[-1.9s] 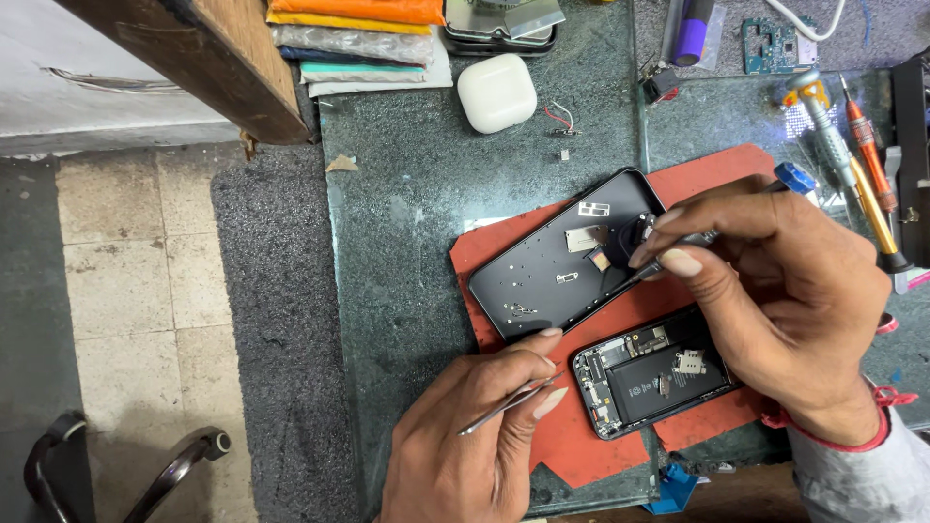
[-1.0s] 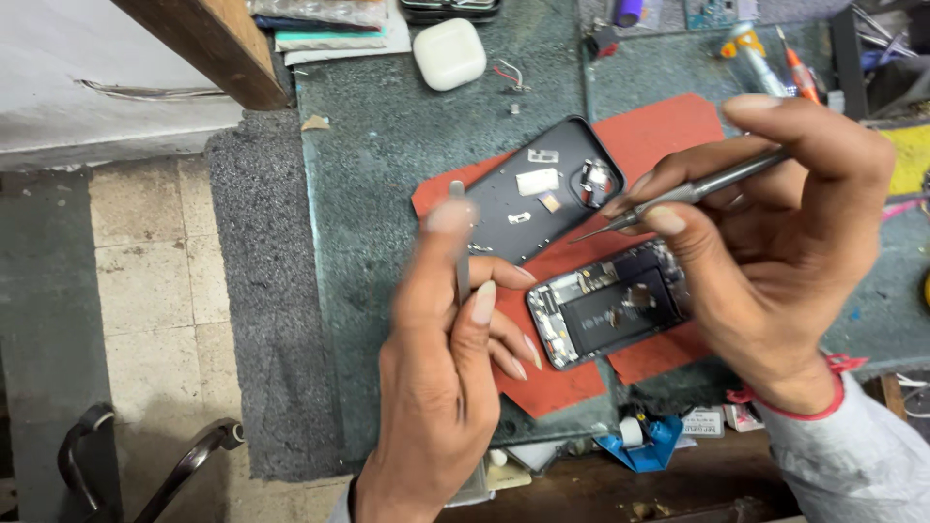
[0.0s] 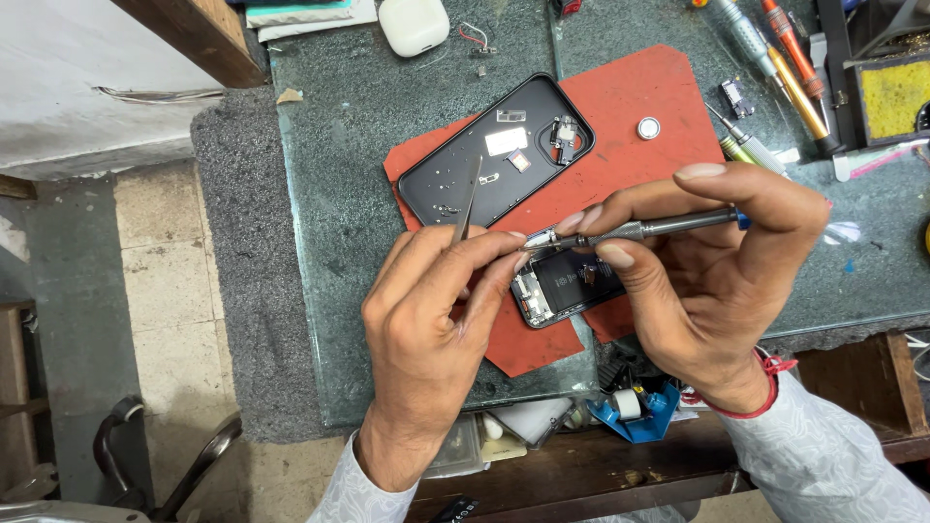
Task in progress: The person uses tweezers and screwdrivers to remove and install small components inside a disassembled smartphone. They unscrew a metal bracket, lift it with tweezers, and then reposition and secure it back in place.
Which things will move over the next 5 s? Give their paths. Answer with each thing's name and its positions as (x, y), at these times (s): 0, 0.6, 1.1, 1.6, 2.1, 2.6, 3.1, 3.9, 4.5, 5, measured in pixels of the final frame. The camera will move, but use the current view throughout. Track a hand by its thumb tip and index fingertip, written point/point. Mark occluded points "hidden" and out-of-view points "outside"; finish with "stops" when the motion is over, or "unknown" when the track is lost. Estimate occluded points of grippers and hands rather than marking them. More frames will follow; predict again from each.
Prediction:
metal tweezers: (468, 208) (473, 210) (471, 207) (442, 201) (477, 207) (478, 208) (480, 206) (480, 204) (479, 204) (465, 201)
blue-capped screwdriver: (647, 228) (650, 233) (646, 233) (604, 234) (589, 235) (589, 235) (566, 234) (561, 224) (557, 228) (563, 221)
left hand: (521, 261)/(511, 237) (522, 263)/(518, 239) (537, 270)/(519, 235) (496, 244)/(494, 218) (514, 264)/(506, 239) (519, 265)/(511, 240) (517, 266)/(510, 241) (513, 266)/(511, 241) (513, 264)/(508, 241) (508, 252)/(499, 232)
right hand: (609, 236)/(698, 176) (601, 244)/(699, 184) (609, 237)/(697, 186) (576, 234)/(631, 182) (568, 234)/(610, 187) (565, 237)/(604, 192) (552, 233)/(563, 168) (564, 235)/(553, 174) (582, 213)/(542, 174) (590, 207)/(540, 153)

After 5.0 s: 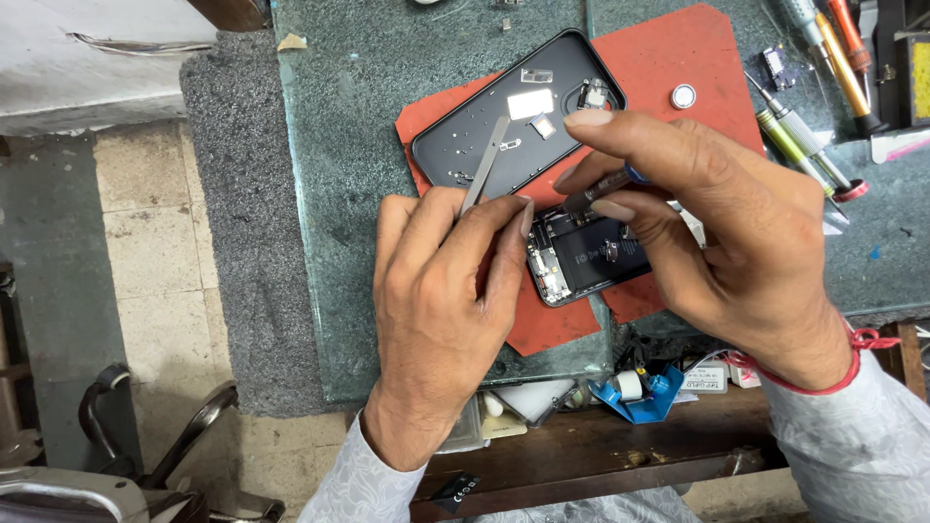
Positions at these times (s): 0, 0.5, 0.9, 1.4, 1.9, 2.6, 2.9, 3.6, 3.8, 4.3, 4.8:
metal tweezers: (484, 167) (486, 169) (485, 166) (479, 166) (482, 167) (488, 167) (490, 168) (496, 173) (536, 203) (549, 222) (548, 221)
blue-capped screwdriver: (599, 190) (582, 204) (587, 192) (774, 225) (701, 251) (634, 260) (654, 259) (675, 275) (720, 296) (816, 274) (708, 210)
small silver metal bracket: hidden hidden hidden (640, 227) (634, 227) (564, 220) stops
left hand: (527, 224)/(519, 202) (529, 224)/(522, 207) (525, 221)/(518, 203) (524, 220)/(517, 203) (529, 224)/(519, 204) (530, 225)/(520, 205) (532, 227)/(520, 205) (539, 233)/(529, 208) (564, 254)/(557, 222) (571, 262)/(567, 220) (569, 265)/(567, 219)
right hand: (625, 178)/(583, 111) (639, 193)/(579, 142) (609, 197)/(601, 117) (675, 221)/(682, 172) (650, 256)/(648, 211) (596, 244)/(572, 203) (606, 237)/(595, 192) (631, 237)/(611, 209) (662, 222)/(637, 205) (852, 179)/(802, 172) (664, 232)/(691, 199)

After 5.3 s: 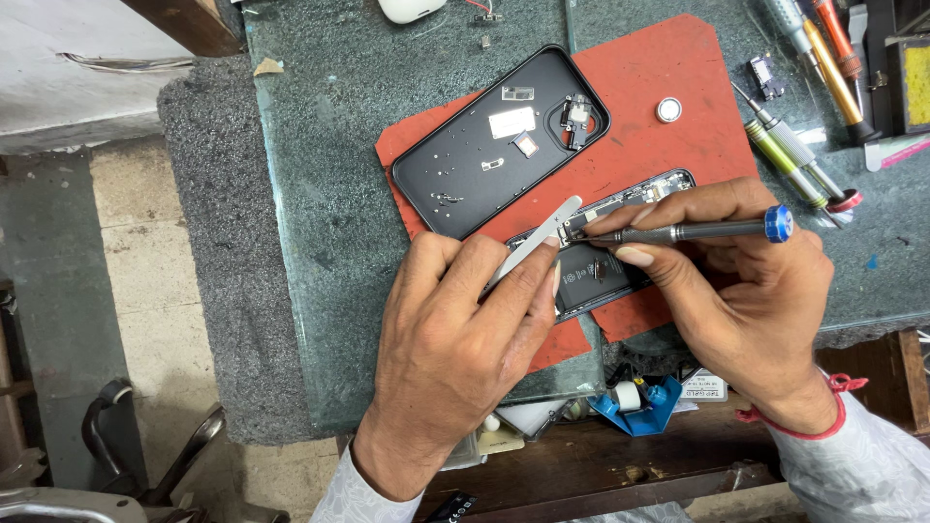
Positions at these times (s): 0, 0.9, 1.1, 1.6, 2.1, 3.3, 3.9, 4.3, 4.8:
metal tweezers: (533, 241) (534, 241) (534, 241) (533, 240) (443, 239) (506, 280) (358, 252) (294, 237) (320, 223)
blue-capped screwdriver: (683, 232) (684, 231) (685, 231) (698, 231) (732, 232) (630, 225) (652, 212) (562, 175) (771, 109)
left hand: (556, 286)/(555, 242) (558, 287)/(554, 241) (559, 285)/(555, 239) (556, 286)/(553, 240) (514, 261)/(511, 202) (501, 323)/(515, 278) (418, 294)/(444, 239) (369, 281)/(387, 220) (367, 279)/(365, 209)
right hand: (633, 247)/(652, 223) (632, 245)/(651, 222) (632, 245)/(651, 221) (641, 245)/(668, 218) (680, 237)/(707, 212) (605, 240)/(676, 165) (619, 226)/(709, 149) (544, 192)/(598, 119) (720, 147)/(766, 95)

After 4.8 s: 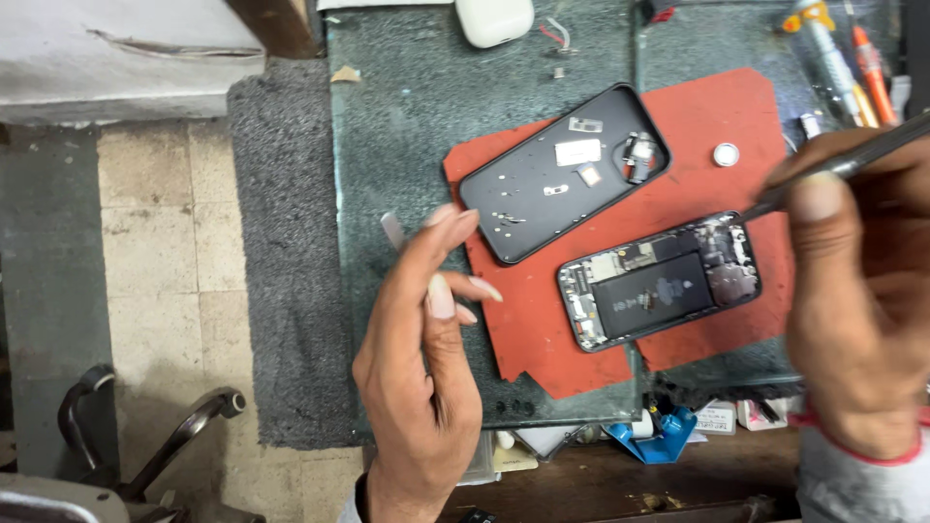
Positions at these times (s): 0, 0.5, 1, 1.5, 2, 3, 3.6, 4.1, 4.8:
metal tweezers: (395, 235) (506, 311) (487, 281) (444, 264) (517, 292) (445, 240) (492, 274) stops
blue-capped screwdriver: (836, 169) (795, 237) (767, 203) stops
red-capped gray screwdriver: (841, 196) (841, 196) (849, 202) outside (653, 291) (641, 173) (680, 273) (690, 283) (695, 302)
left hand: (437, 294)/(439, 225) (503, 301)/(526, 250) (494, 294)/(475, 235) (508, 291)/(502, 241) (560, 331)/(552, 305) (507, 287)/(496, 239) (549, 313)/(539, 287) (547, 316)/(540, 296) (548, 316)/(542, 297)
right hand: (780, 198)/(832, 156) (807, 265)/(851, 211) (861, 234)/(876, 207) (900, 217)/(887, 208) (656, 307)/(675, 262) (609, 182)/(692, 121) (661, 278)/(752, 206) (661, 285)/(756, 220) (648, 304)/(761, 248)

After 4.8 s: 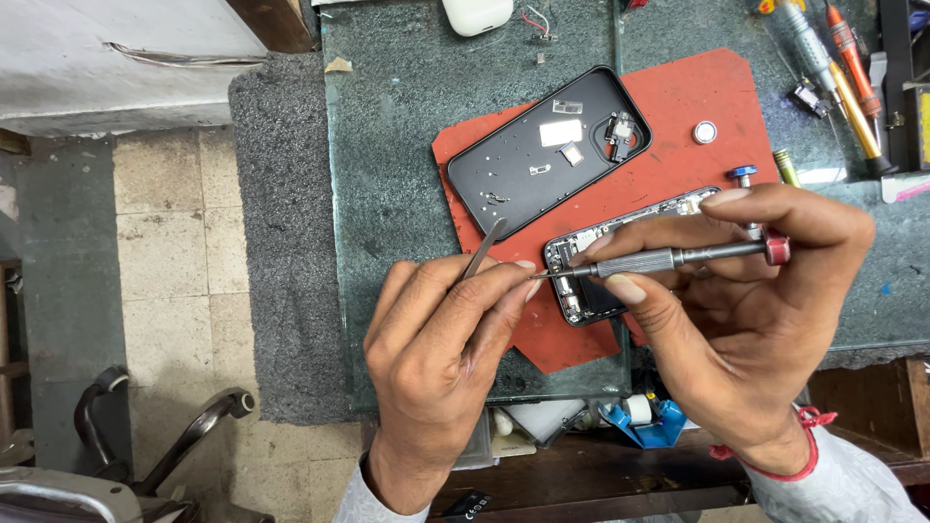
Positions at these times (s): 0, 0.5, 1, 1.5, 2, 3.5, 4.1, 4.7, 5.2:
metal tweezers: (482, 253) (481, 248) (544, 271) (551, 270) (553, 273) (560, 273) stops
red-capped gray screwdriver: (661, 260) (742, 232) (723, 219) (703, 224) (695, 222) (680, 234) (673, 233) (667, 231) (647, 220)
left hand: (532, 290)/(524, 269) (549, 292)/(528, 246) (600, 316)/(589, 245) (596, 321)/(588, 255) stops
right hand: (624, 271)/(723, 208) (682, 234)/(814, 177) (683, 224)/(803, 186) (669, 231)/(771, 180) (658, 229)/(758, 174) (637, 243)/(747, 181) (635, 245)/(739, 181) (629, 245)/(722, 179) (653, 220)/(689, 150)

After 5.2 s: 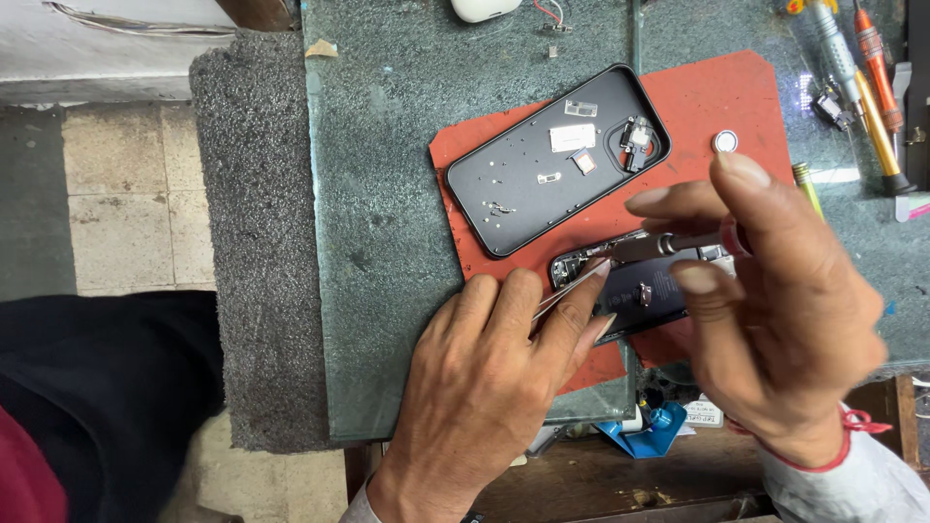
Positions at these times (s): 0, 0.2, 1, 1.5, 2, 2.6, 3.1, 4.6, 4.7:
metal tweezers: (567, 291) (566, 289) (564, 287) (564, 288) (562, 285) (558, 281) (554, 313) (409, 252) (402, 249)
red-capped gray screwdriver: (668, 244) (660, 255) (648, 257) (641, 259) (640, 257) (633, 261) (766, 224) (689, 209) (681, 209)
left hand: (601, 337)/(592, 276) (600, 336)/(593, 274) (602, 337)/(593, 270) (604, 338)/(594, 270) (602, 334)/(595, 267) (595, 332)/(587, 274) (598, 352)/(596, 294) (511, 291)/(497, 272) (507, 287)/(494, 268)
right hand: (672, 241)/(727, 173) (689, 239)/(707, 188) (688, 240)/(697, 202) (660, 248)/(681, 210) (667, 242)/(677, 196) (619, 269)/(651, 211) (722, 234)/(884, 150) (662, 212)/(777, 146) (655, 218)/(754, 165)

